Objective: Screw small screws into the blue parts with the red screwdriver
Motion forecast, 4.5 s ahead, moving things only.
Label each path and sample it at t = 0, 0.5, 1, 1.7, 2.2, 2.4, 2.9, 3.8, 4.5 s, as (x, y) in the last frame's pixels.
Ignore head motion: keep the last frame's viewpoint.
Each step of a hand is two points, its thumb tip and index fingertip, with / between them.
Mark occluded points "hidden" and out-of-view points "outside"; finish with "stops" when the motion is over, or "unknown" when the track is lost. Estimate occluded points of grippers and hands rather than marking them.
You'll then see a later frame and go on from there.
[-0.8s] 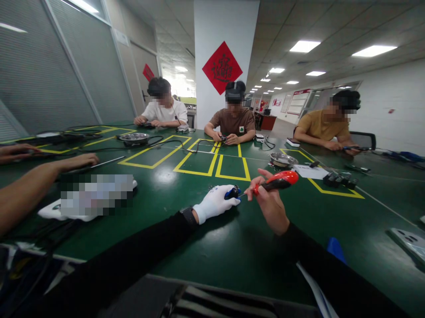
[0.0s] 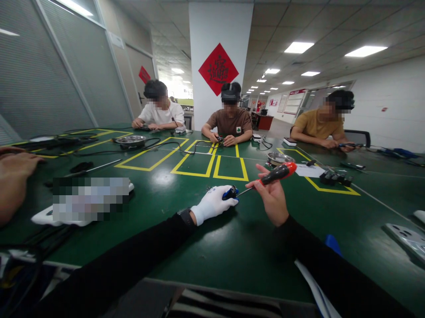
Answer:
red and black screwdriver: (271, 177) (269, 176) (272, 180) (271, 178) (282, 183) (279, 187) (277, 188) stops
small dark blue-black part: (230, 194) (230, 194) (230, 193) (230, 194) (230, 196) (229, 196) (230, 195) (197, 166) (165, 163)
left hand: (238, 200)/(235, 197) (238, 200)/(234, 198) (237, 200)/(234, 198) (237, 200)/(235, 197) (239, 206)/(237, 188) (237, 206)/(235, 183) (236, 205)/(234, 177) (207, 170)/(201, 165) (173, 165)/(165, 165)
right hand: (256, 182)/(260, 176) (255, 184)/(257, 176) (259, 186)/(259, 173) (258, 183)/(256, 177) (284, 174)/(279, 180) (282, 180)/(278, 184) (277, 182)/(275, 185) (276, 182)/(274, 186) (274, 182)/(272, 186)

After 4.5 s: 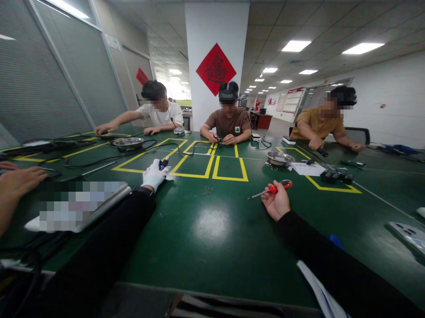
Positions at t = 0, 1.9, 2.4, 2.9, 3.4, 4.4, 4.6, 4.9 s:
small dark blue-black part: (163, 165) (171, 164) (172, 165) (172, 166) (171, 165) (183, 158) (186, 156) (190, 154)
left hand: (171, 167)/(163, 167) (180, 166)/(180, 162) unknown

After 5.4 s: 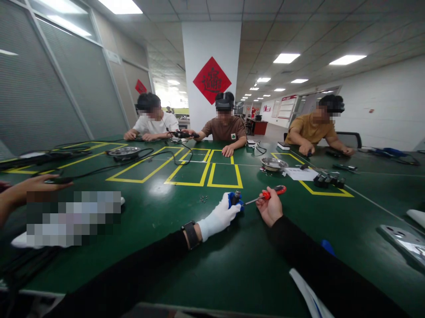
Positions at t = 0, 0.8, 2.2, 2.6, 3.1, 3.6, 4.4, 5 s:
left hand: (243, 205)/(239, 199) (198, 182)/(197, 174) unknown

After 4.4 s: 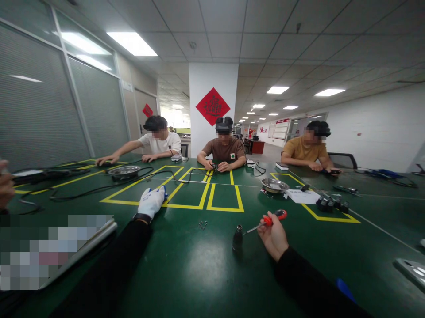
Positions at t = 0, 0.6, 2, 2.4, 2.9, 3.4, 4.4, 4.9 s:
red and black screwdriver: (269, 220) (267, 217) (246, 219) (256, 217) (253, 218) (245, 220) stops
left hand: (164, 191)/(165, 194) (208, 213)/(205, 208) (203, 229)/(207, 216) (210, 228)/(213, 221) (209, 211)/(216, 217) (210, 221)/(211, 215) (209, 225)/(213, 218) (211, 230)/(214, 227)
right hand: (267, 213)/(266, 216) (263, 211)/(263, 211) (249, 216)/(249, 214) (261, 213)/(262, 213) (257, 214)/(258, 215) (249, 218)/(249, 215) (254, 217)/(252, 215) (253, 216)/(253, 215)

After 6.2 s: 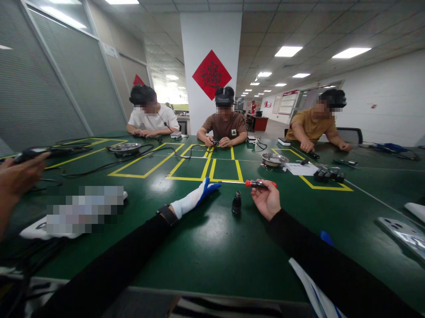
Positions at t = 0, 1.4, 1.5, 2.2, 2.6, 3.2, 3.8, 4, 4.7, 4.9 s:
red and black screwdriver: (255, 184) (247, 195) (248, 199) stops
small dark blue-black part: (236, 202) (236, 202) (236, 202) (231, 209) (229, 212) (235, 203) (230, 199) stops
left hand: (214, 184)/(221, 187) (221, 190)/(222, 190) (224, 194)/(225, 193) (232, 206)/(232, 207) (232, 214)/(230, 215) (244, 213)/(240, 183) (234, 208)/(235, 184) (234, 209)/(236, 185) (233, 209)/(236, 187) (233, 212)/(235, 186)
right hand: (262, 181)/(262, 181) (245, 196)/(243, 192) (245, 192)/(242, 189) (231, 206)/(231, 205) (230, 211)/(229, 210) (242, 188)/(244, 189) (236, 203)/(237, 204) (236, 203)/(235, 205) (248, 190)/(242, 193) (254, 187)/(244, 185)

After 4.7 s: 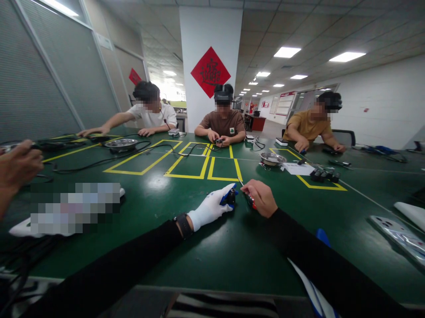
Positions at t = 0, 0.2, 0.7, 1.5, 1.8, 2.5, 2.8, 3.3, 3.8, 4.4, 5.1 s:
red and black screwdriver: (250, 200) (250, 200) (250, 200) (276, 175) (268, 184) (262, 181) (265, 185) (263, 184) (264, 178) (263, 187) (268, 184)
left hand: (233, 207)/(237, 185) (232, 210)/(235, 185) (237, 212)/(232, 183) (238, 205)/(238, 182) (235, 206)/(231, 182) (234, 204)/(237, 187) (235, 202)/(237, 188) (235, 202)/(237, 191) (236, 203)/(238, 193) stops
right hand: (248, 188)/(242, 191) (254, 185)/(244, 183) (250, 194)/(248, 193) (266, 182)/(263, 180) (256, 193)/(253, 187) (252, 190)/(250, 187) (255, 194)/(251, 185) (250, 198)/(249, 188) (256, 191)/(254, 185) (254, 198)/(251, 189) (256, 196)/(256, 190)

